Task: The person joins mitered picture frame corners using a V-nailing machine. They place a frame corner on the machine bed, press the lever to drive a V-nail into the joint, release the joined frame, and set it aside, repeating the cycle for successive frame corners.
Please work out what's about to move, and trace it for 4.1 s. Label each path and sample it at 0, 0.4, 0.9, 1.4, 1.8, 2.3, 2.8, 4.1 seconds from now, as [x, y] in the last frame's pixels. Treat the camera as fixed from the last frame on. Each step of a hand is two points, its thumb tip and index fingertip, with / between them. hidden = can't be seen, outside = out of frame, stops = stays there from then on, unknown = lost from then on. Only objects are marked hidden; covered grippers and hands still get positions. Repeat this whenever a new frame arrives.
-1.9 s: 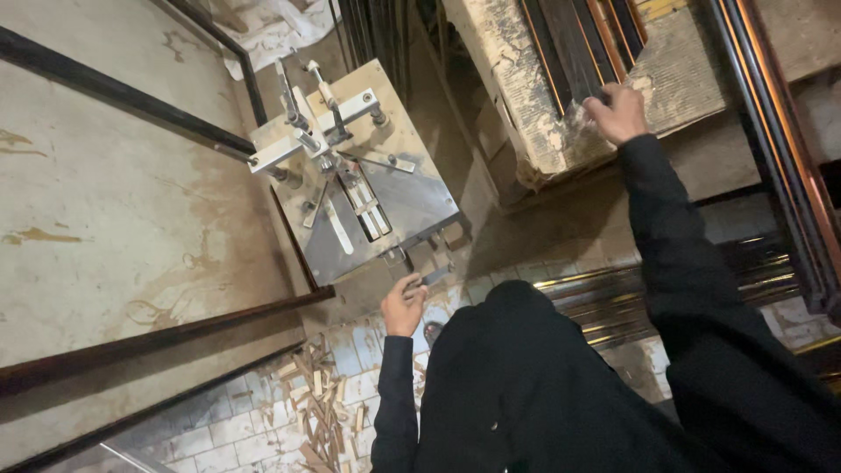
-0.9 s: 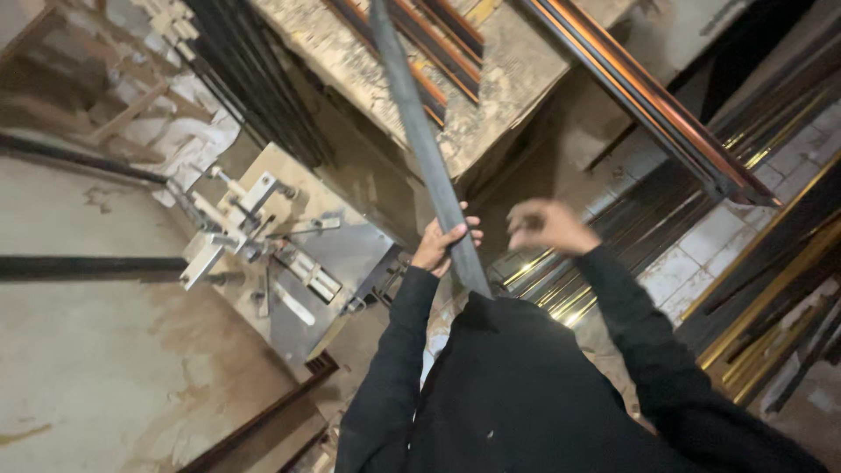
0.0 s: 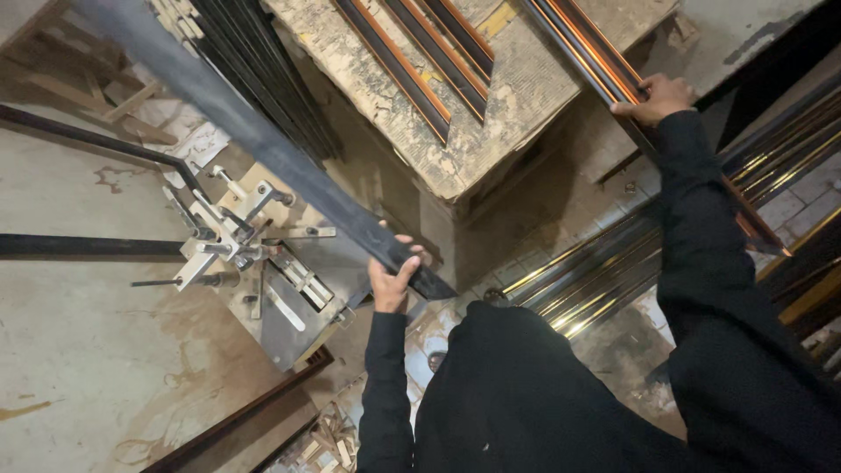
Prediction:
short black and copper molding: [269, 151] [177, 270] [171, 326] [159, 333] [140, 353] [135, 357] [118, 383] [76, 404]
long black and copper molding: [631, 116] [630, 115] [637, 120] [601, 126] [585, 131] [578, 145] [599, 205] [586, 214]
long black and copper molding: [637, 108] [635, 108] [642, 114] [616, 121] [597, 125] [592, 134] [556, 139] [556, 139]
long black and copper molding: [644, 102] [641, 103] [649, 109] [629, 116] [611, 121] [583, 123] stops
long black and copper molding: [650, 97] [647, 97] [655, 104] [646, 110] [636, 112] [600, 117] stops
left hand: [417, 260]/[386, 229] [362, 277]/[339, 270] [338, 292]/[316, 288] [325, 298]/[304, 298] [315, 318]/[292, 317] [314, 323]/[293, 325] [304, 342]/[279, 345] [285, 403]/[248, 413]
right hand: [602, 104]/[639, 74] [599, 107]/[630, 78] [618, 121]/[646, 98] [611, 128]/[620, 103] [570, 128]/[592, 73] [562, 112]/[561, 108] [580, 198]/[596, 155] [562, 218]/[610, 190]

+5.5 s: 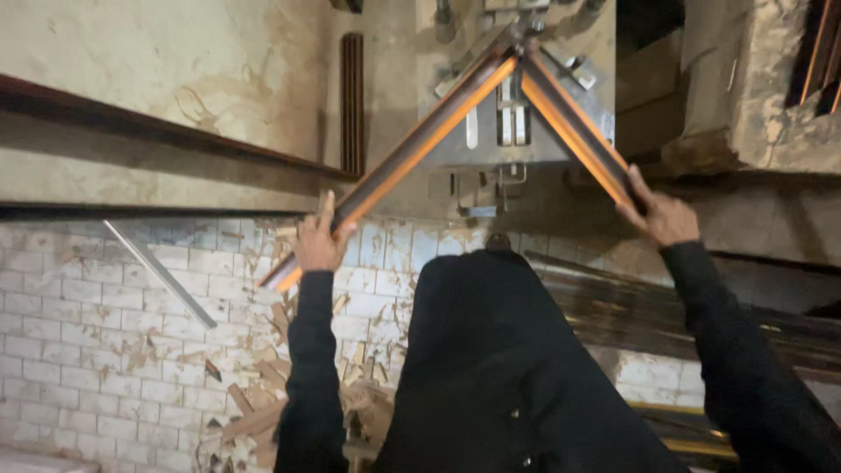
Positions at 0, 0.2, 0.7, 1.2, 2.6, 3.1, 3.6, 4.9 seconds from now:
short black and copper molding: [392, 168] [394, 168] [398, 166] [392, 172] [395, 179] [394, 190] [393, 201] [417, 179]
long black and copper molding: [644, 217] [651, 193] [656, 170] [672, 188] [663, 178] [658, 186] [652, 194] hidden
left hand: [355, 225]/[329, 194] [357, 227]/[330, 196] [392, 196]/[374, 163] [444, 142]/[433, 103] [486, 100]/[468, 69] unknown
right hand: [619, 207]/[635, 162] [618, 182]/[634, 136] [612, 159]/[618, 119] [562, 109]/[571, 79] [534, 89]/[555, 54] unknown

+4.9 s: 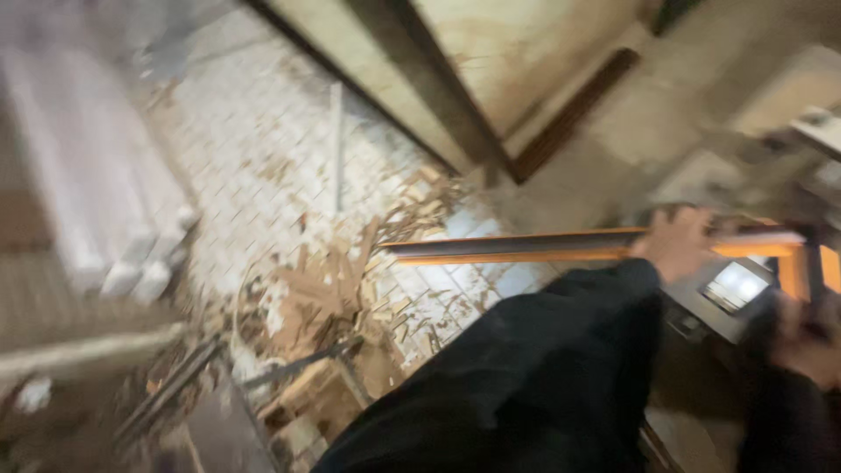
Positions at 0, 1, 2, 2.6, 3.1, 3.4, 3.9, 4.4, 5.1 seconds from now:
short black and copper molding: [591, 246] [527, 243] [543, 223] [546, 223] [541, 226] [544, 227] [543, 228] [568, 207] [532, 210]
left hand: [730, 258]/[733, 225] [697, 262]/[710, 223] [705, 245]/[727, 195] [640, 237]/[627, 201] [639, 239]/[626, 207] [641, 238]/[628, 206] [640, 239]/[628, 205] [512, 244]/[541, 198] [537, 352]/[565, 294]

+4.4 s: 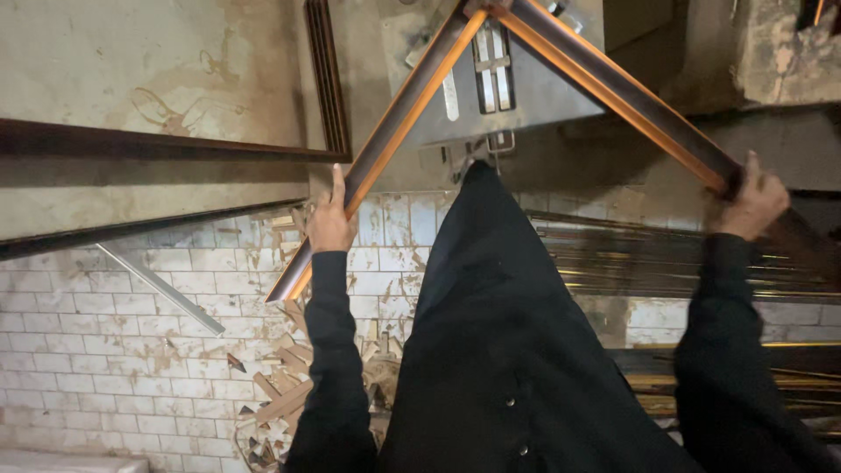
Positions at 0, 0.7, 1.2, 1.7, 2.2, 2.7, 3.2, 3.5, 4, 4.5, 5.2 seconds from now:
short black and copper molding: [381, 147] [351, 176] [345, 316] [381, 337] [352, 185] [329, 75] [324, 87] [326, 77] [345, 75] stops
long black and copper molding: [683, 142] [651, 324] [545, 306] [232, 394] [177, 203] [130, 141] [128, 145] [146, 144] [173, 141] stops
left hand: [359, 213]/[337, 163] [420, 267]/[380, 213] [539, 291]/[571, 251] [266, 347]/[224, 336] [199, 163]/[156, 159] [209, 116]/[196, 135] [204, 123]/[196, 146] [220, 126]/[218, 169] [290, 206]/[281, 204] [382, 204]/[366, 187] [416, 191]/[400, 175]
right hand: [701, 185]/[745, 145] [662, 296]/[693, 275] [410, 310]/[381, 305] [526, 302]/[506, 296] [600, 271]/[601, 252] [600, 291]/[611, 274] [593, 293]/[602, 276] [584, 288]/[594, 268] [635, 198]/[672, 176] [749, 20]/outside [709, 24]/outside

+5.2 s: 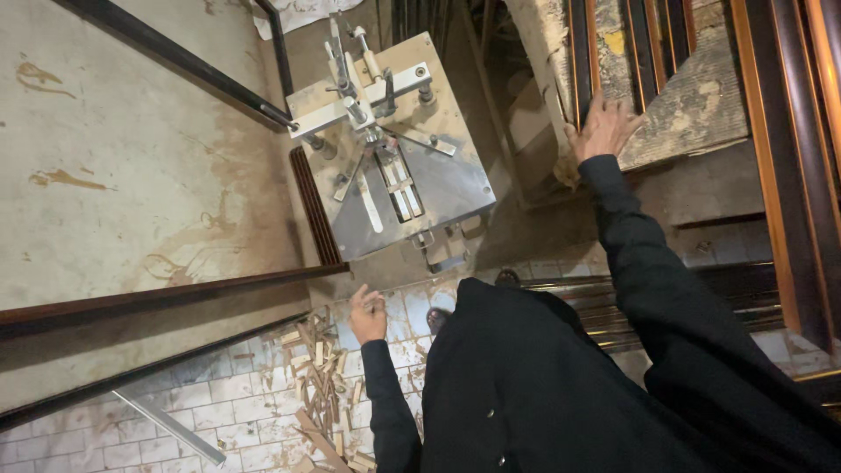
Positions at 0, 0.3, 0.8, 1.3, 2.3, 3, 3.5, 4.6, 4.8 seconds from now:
short black and copper molding: [582, 53] [588, 54] [572, 64] [550, 87] [483, 87] [209, 288] [221, 292] [278, 220] [293, 224]
long black and copper molding: [782, 158] [782, 158] [782, 158] [782, 158] [782, 158] [775, 84] [760, 62] [713, 262] [672, 268]
left hand: [380, 292]/[365, 281] [384, 294]/[369, 281] [399, 279]/[387, 263] [402, 279]/[392, 263] [489, 169]/[497, 122] [340, 282]/[298, 271] [336, 317]/[306, 311] [321, 291]/[291, 285] [320, 300]/[293, 292]
right hand: [564, 122]/[604, 80] [580, 118]/[599, 101] [560, 131]/[561, 120] [545, 161]/[545, 153] [532, 268]/[538, 235] [713, 51]/outside [707, 40]/[769, 8] [672, 319]/[725, 286] [636, 321]/[688, 289]

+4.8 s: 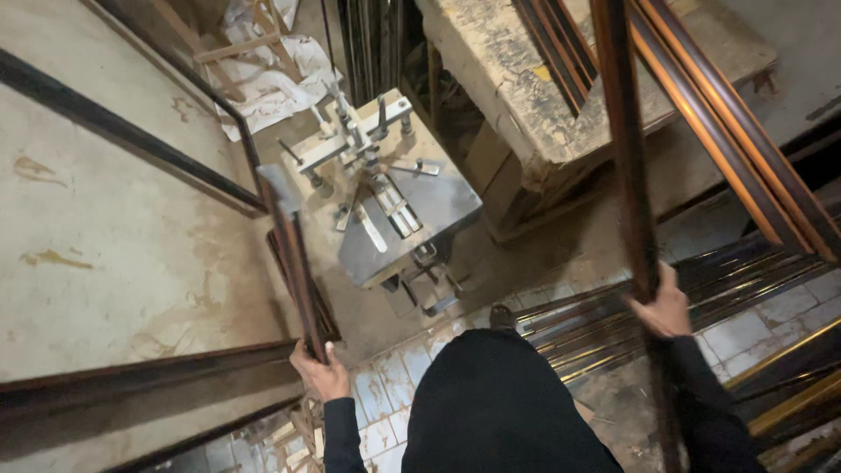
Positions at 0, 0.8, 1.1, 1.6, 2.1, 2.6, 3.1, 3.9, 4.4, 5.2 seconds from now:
short black and copper molding: [296, 269] [329, 355] [335, 349] [333, 353] [333, 309] [336, 307] [337, 306] [335, 307] [335, 310] [345, 322]
long black and copper molding: [640, 243] [560, 227] [548, 231] [548, 256] [529, 220] [526, 204] [536, 206] [531, 208] [528, 206] [531, 219]
left hand: [329, 343]/[301, 338] [313, 405]/[300, 370] [327, 397]/[310, 361] [347, 365]/[312, 348] [345, 317]/[315, 302] [350, 313]/[321, 297] [358, 288]/[332, 271] [376, 228]/[353, 206] [377, 225]/[353, 216] [384, 235]/[359, 225]
right hand: [627, 296]/[659, 255] [536, 245]/[563, 200] [531, 248]/[549, 201] [526, 260]/[517, 226] [501, 227]/[487, 194] [490, 214]/[474, 184] [473, 213]/[459, 192] [413, 203]/[409, 180] [402, 200]/[401, 174] [411, 211]/[412, 186]

